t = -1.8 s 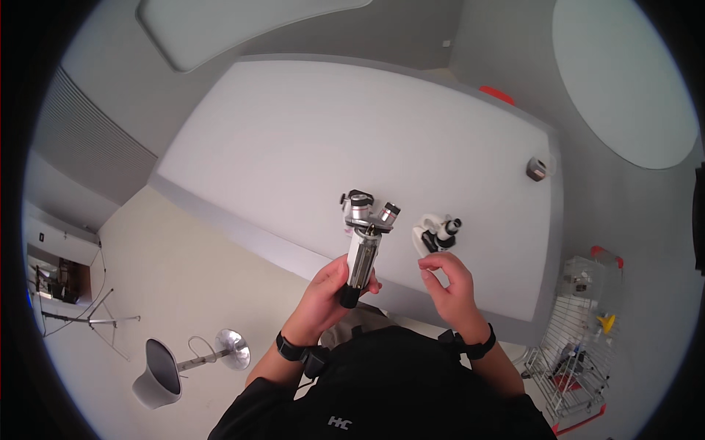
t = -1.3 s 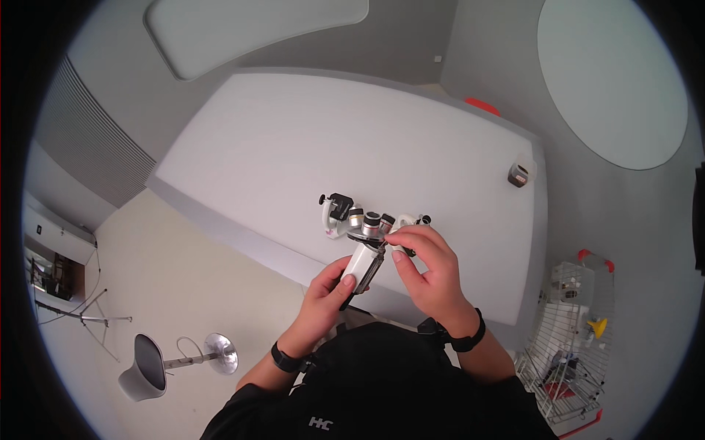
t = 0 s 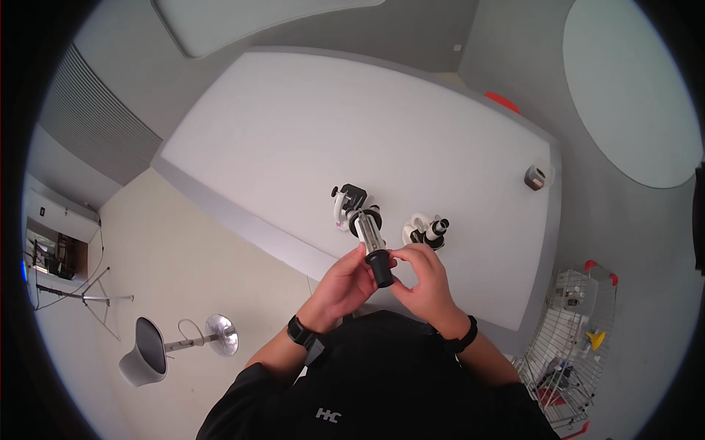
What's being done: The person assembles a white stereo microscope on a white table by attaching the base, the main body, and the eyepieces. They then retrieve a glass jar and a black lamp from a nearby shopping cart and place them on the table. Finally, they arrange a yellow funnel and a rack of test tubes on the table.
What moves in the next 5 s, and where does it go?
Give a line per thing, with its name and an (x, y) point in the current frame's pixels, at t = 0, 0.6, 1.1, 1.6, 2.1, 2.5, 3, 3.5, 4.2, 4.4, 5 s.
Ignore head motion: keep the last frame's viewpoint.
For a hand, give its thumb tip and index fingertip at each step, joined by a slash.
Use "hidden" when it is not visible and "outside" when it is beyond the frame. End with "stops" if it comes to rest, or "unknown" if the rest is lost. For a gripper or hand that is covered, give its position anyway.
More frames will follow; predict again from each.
microscope body tube with objective lenses: (371, 242) (390, 246) (391, 241) (384, 245) (384, 231) (352, 181) (369, 173) (417, 212) (454, 239) (455, 240) (449, 236)
white microscope stand with black stage: (348, 205) (348, 205) (348, 205) (349, 202) (346, 201) (324, 183) (326, 185) (369, 227) (399, 262) (406, 263) (405, 263)
left hand: (360, 243)/(387, 245) (385, 247)/(405, 249) (343, 236)/(340, 236) (352, 221)/(348, 222) (347, 221)/(349, 220) (324, 196)/(327, 204) (337, 195)/(328, 209) (377, 233)/(365, 243) (408, 257)/(394, 266) stops
right hand: (393, 273)/(398, 254) (391, 263)/(410, 246) (390, 253)/(400, 237) (381, 254)/(389, 240) (382, 241)/(392, 227) (352, 191)/(362, 173) (372, 186)/(383, 158) (423, 226)/(435, 195) (465, 256)/(478, 220) (465, 255)/(477, 221) (454, 250)/(464, 220)

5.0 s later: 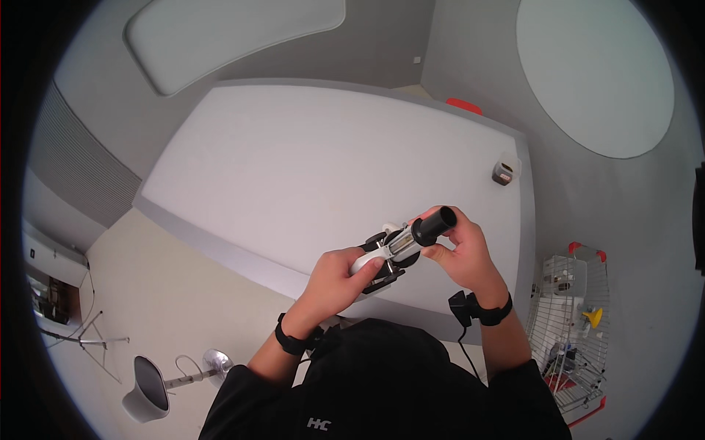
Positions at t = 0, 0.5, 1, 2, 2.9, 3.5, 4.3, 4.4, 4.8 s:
microscope body tube with objective lenses: (413, 236) (407, 227) (325, 163) (286, 157) (374, 177) (395, 173) (388, 204) (377, 205) (324, 201)
white microscope stand with black stage: (376, 266) (374, 279) (375, 259) (362, 274) (398, 293) (423, 299) (389, 284) (378, 283) (291, 258)
left hand: (381, 260)/(367, 271) (370, 246)/(362, 271) (299, 193)/(322, 232) (268, 196)/(299, 235) (335, 201)/(349, 249) (341, 209)/(356, 257) (342, 228)/(347, 264) (333, 227)/(340, 263) (285, 227)/(290, 256)
right hand: (420, 248)/(425, 220) (412, 230)/(411, 198) (448, 229)/(452, 224) (463, 233)/(464, 230) (425, 235)/(409, 180) (417, 251)/(409, 197) (397, 238)/(395, 195) (386, 236)/(383, 195) (316, 238)/(316, 192)

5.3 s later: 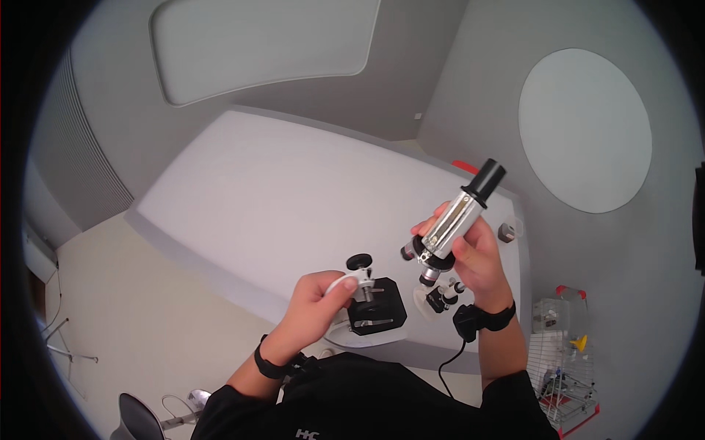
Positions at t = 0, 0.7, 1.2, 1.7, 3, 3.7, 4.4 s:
microscope body tube with objective lenses: (453, 224) (492, 238) (472, 232) (456, 233) (455, 214) (461, 222) (451, 211)
white microscope stand with black stage: (369, 306) (325, 303) (322, 297) (328, 292) (330, 285) (337, 287) (355, 275)
left hand: (351, 276)/(344, 303) (303, 205)/(289, 248) (301, 198)/(287, 242) (298, 197)/(285, 240) (287, 193)/(284, 241) (291, 192)/(293, 237) (319, 219)/(325, 255)
right hand: (461, 242)/(439, 211) (521, 246)/(477, 221) (501, 242)/(456, 215) (486, 255)/(437, 217) (483, 246)/(428, 202) (492, 253)/(427, 207) (434, 234)/(432, 194)

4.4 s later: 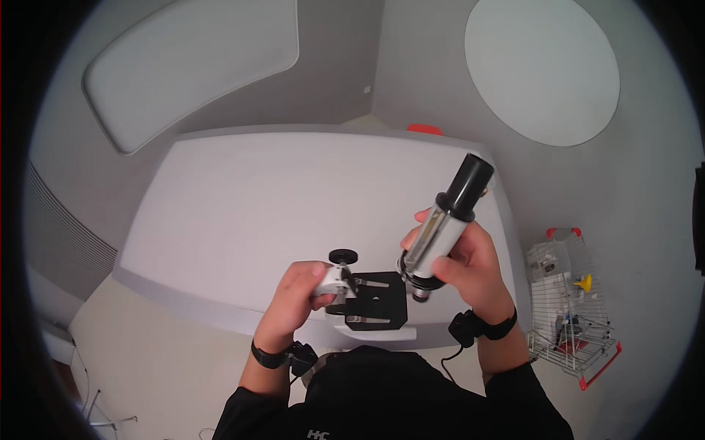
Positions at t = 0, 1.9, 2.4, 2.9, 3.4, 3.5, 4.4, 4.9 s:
microscope body tube with objective lenses: (442, 233) (471, 228) (471, 222) (397, 278) (340, 275) (338, 274) (329, 270) (326, 266)
white microscope stand with black stage: (366, 299) (431, 258) (442, 258) (398, 299) (336, 283) (334, 282) (324, 272) (325, 273)
left hand: (319, 259)/(334, 287) (461, 281)/(419, 223) (440, 267)/(417, 238) (382, 297)/(378, 285) (332, 293)/(328, 287) (332, 291)/(327, 286) (320, 269)/(319, 275) (313, 263)/(319, 273)
right hand: (431, 262)/(420, 216) (458, 253)/(451, 215) (509, 206)/(473, 185) (413, 288)/(399, 264) (352, 280)/(348, 277) (351, 276)/(346, 274) (335, 279)/(339, 278) (330, 274)/(336, 278)

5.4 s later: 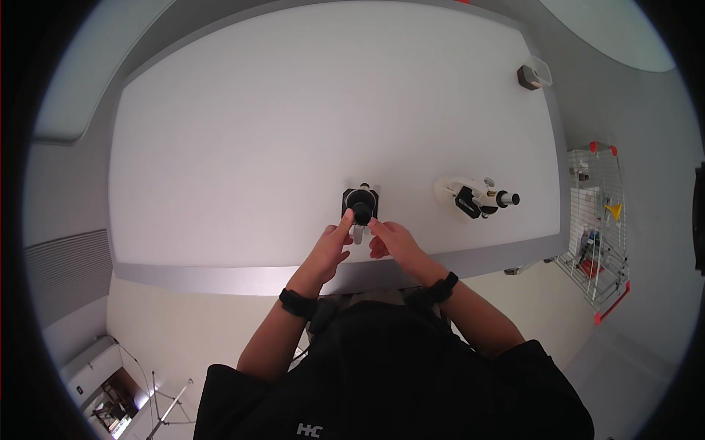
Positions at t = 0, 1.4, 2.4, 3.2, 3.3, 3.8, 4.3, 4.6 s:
microscope body tube with objective lenses: (361, 206) (365, 206) (361, 204) (335, 211) (332, 212) (327, 210) (323, 195) (300, 180)
white microscope stand with black stage: (359, 216) (359, 216) (356, 214) (337, 212) (336, 212) (331, 214) (330, 200) (311, 187)
cream and black microscope: (474, 198) (474, 198) (474, 198) (500, 207) (510, 205) (511, 184) (502, 195) (502, 195)
left hand: (347, 212)/(351, 230) (348, 208)/(352, 224) (361, 232)/(358, 230) (337, 225)/(332, 222) (335, 226)/(330, 223) (333, 231)/(326, 222) (311, 216)/(297, 204) (286, 185)/(285, 177)
right hand: (371, 221)/(372, 235) (373, 220)/(375, 219) (436, 201)/(448, 190) (496, 228)/(496, 224) (512, 219)/(514, 212) (495, 166)/(490, 157) (497, 212)/(496, 203) (463, 249)/(459, 238)

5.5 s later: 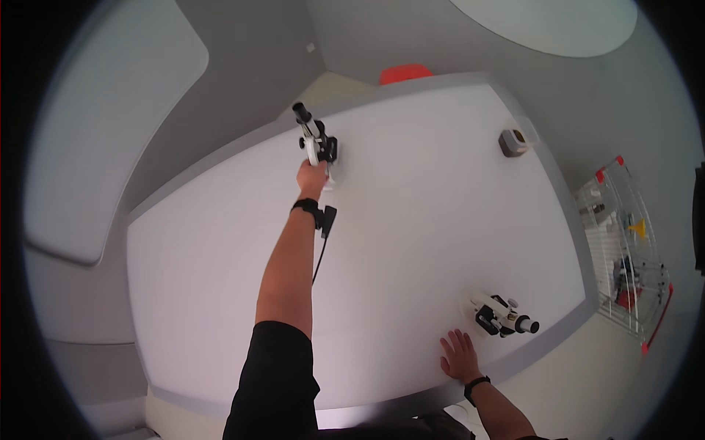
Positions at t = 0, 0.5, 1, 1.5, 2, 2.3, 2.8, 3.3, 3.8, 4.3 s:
microscope body tube with objective lenses: (310, 126) (320, 103) stops
white microscope stand with black stage: (323, 154) (333, 132) stops
cream and black microscope: (496, 313) (496, 313) (496, 313) (487, 307) (474, 293) (463, 288) (473, 296) (469, 306) stops
left hand: (323, 162)/(319, 165) (340, 144)/(335, 144) (355, 194)/(346, 190) (463, 301)/(472, 281) (459, 276)/(468, 269) (440, 307)/(441, 295) (462, 302)/(463, 299) (446, 308)/(448, 305) (448, 343)/(444, 339) (610, 289)/(607, 283)
right hand: (444, 357)/(443, 341) (443, 359)/(442, 343) (444, 360)/(443, 343) (444, 357)/(445, 342) (576, 390)/(579, 384) (554, 408)/(553, 410) (584, 359)/(582, 355) (571, 393)/(572, 396) (577, 377)/(574, 384) (636, 336)/(634, 332)

